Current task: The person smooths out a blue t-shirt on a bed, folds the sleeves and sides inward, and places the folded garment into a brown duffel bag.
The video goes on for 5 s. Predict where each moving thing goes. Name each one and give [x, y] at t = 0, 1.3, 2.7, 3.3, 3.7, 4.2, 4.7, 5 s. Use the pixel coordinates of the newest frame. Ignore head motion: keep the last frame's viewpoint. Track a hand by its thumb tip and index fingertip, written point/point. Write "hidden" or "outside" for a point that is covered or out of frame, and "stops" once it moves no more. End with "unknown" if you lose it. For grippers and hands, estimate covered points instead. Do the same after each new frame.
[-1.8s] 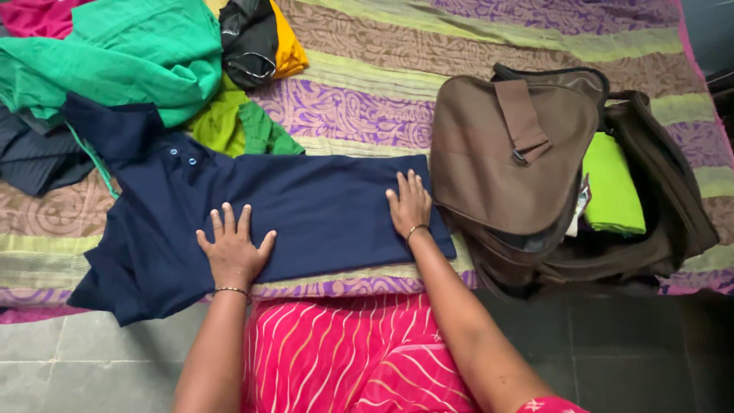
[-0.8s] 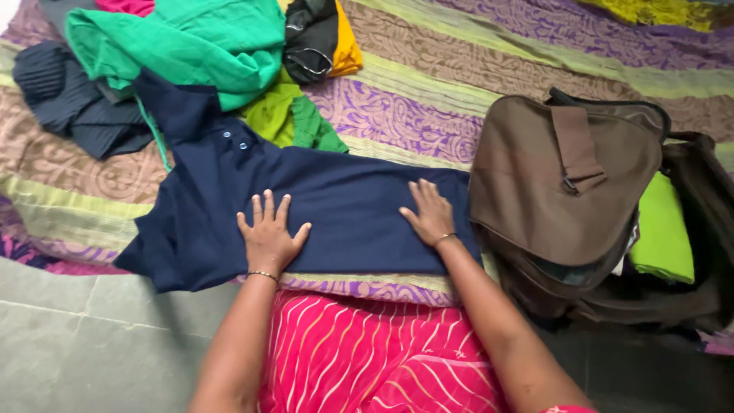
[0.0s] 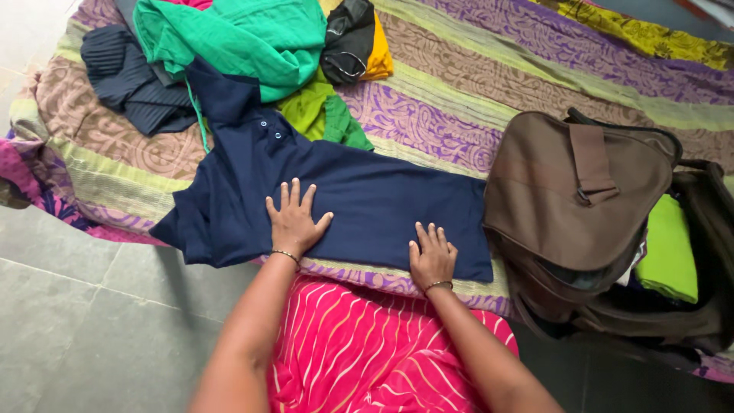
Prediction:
navy blue t-shirt: [319, 197] [319, 197] [307, 212] [298, 208] [309, 196] [307, 196] [297, 201] [292, 206]
left hand: [328, 215]/[310, 185] [362, 209]/[354, 178] [208, 242]/[175, 232] [210, 258]/[203, 251] [200, 239]/[177, 237] [180, 270]/[155, 264] [191, 278]/[147, 259] [189, 280]/[143, 265]
right hand: [412, 244]/[419, 223] [415, 244]/[421, 223] [348, 232]/[351, 217] [247, 224]/[245, 226] [245, 223]/[240, 225] [216, 247]/[211, 238] [242, 265]/[231, 248] [249, 295]/[228, 245]

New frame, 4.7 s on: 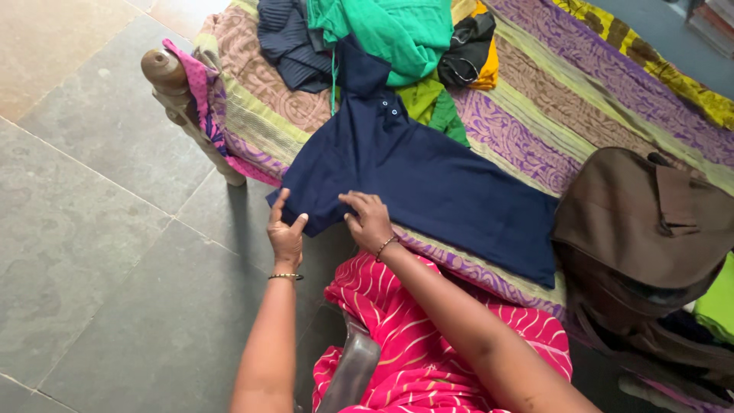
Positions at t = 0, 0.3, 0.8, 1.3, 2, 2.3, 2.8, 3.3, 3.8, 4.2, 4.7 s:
navy blue t-shirt: [413, 174] [408, 177] [437, 182] [444, 192] [444, 189] [444, 180] [431, 180] [431, 180] [431, 178] [428, 175] [381, 154]
left hand: [307, 214]/[277, 188] [307, 215]/[277, 190] [366, 188]/[345, 145] [435, 197]/[442, 158] [379, 136]/[362, 113] [370, 104]/[326, 79] [334, 86]/[316, 92] [355, 124]/[309, 88] [352, 113]/[319, 84] [349, 125]/[329, 90] [305, 106]/[278, 54]
right hand: [346, 217]/[342, 200] [346, 245]/[341, 196] [382, 224]/[388, 192] [448, 226]/[448, 214] [410, 214]/[417, 188] [412, 213]/[419, 188] [414, 212]/[421, 187] [414, 213]/[420, 187] [415, 212]/[421, 186] [414, 213]/[420, 187] [373, 217]/[376, 182]

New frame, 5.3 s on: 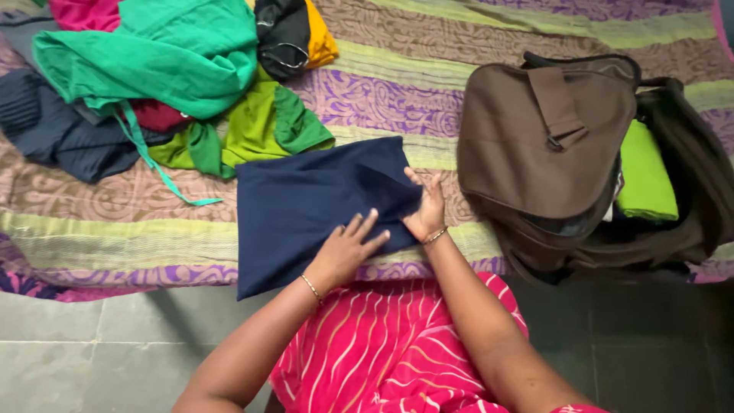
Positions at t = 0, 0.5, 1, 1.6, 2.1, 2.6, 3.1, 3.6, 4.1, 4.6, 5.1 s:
left hand: [357, 253]/[383, 227] [305, 235]/[284, 203] [295, 232]/[277, 197] stops
right hand: [433, 176]/[399, 169] [393, 199]/[411, 173] [281, 234]/[276, 203] [351, 187]/[359, 160] [362, 194]/[375, 160] [385, 211]/[399, 181] [395, 222]/[408, 187] [346, 253]/[346, 216] [350, 250]/[350, 215] stops

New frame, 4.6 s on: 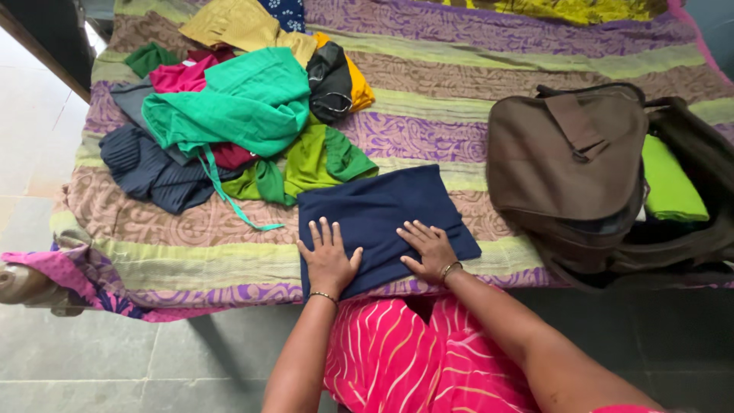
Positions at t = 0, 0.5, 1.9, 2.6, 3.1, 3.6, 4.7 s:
left hand: [359, 249]/[333, 222] [357, 247]/[331, 221] [351, 252]/[326, 226] [351, 252]/[327, 225] [386, 228]/[358, 205] [340, 239]/[315, 216] [317, 251]/[278, 226]

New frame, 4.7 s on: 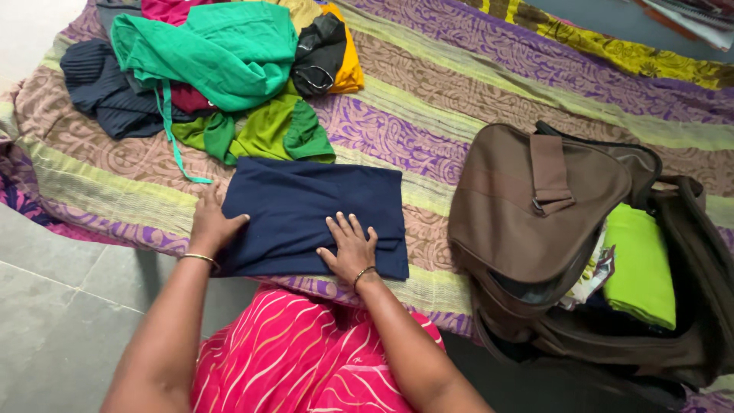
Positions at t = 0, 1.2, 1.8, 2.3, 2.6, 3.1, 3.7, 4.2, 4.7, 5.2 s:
navy blue t-shirt: [314, 219] [356, 200] [364, 202] [364, 205] [363, 207] [364, 210] [367, 207] [363, 208] stops
left hand: [248, 218]/[216, 181] [360, 211]/[345, 161] [410, 221]/[399, 183] [411, 226]/[402, 188] [412, 228]/[404, 191] [416, 231]/[406, 196] [385, 228]/[353, 186] [372, 230]/[357, 190] [379, 238]/[355, 193] [382, 240]/[354, 193]
right hand: [319, 251]/[329, 217] [379, 198]/[357, 194] [412, 189]/[397, 188] [413, 191]/[401, 192] [412, 193]/[401, 192] [408, 195]/[401, 195] [395, 204]/[400, 192] [365, 209]/[366, 189] [356, 202]/[362, 182] [360, 193]/[363, 170]

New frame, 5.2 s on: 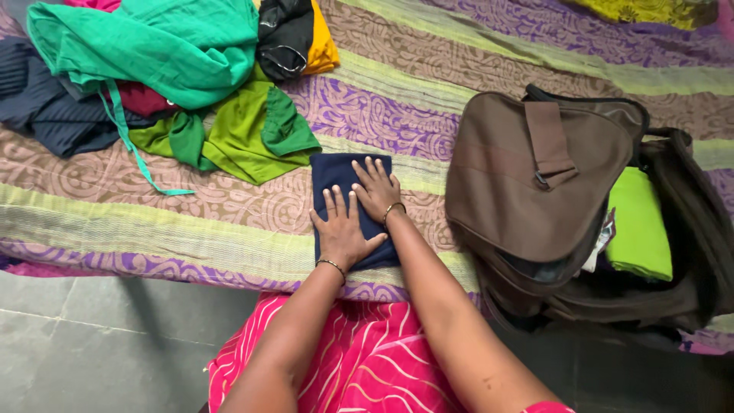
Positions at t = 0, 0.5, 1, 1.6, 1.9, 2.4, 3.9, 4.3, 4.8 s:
left hand: [385, 238]/[350, 191] [383, 248]/[352, 196] [380, 259]/[351, 210] [382, 269]/[355, 215] [382, 250]/[378, 207] [381, 210]/[368, 177] [372, 239]/[350, 202] stops
right hand: [354, 188]/[355, 162] [361, 215]/[369, 183] [366, 247]/[382, 201] [374, 255]/[388, 215] [377, 252]/[386, 214] [373, 254]/[390, 214] [374, 252]/[387, 216] [341, 212]/[346, 184] [342, 183]/[352, 156]

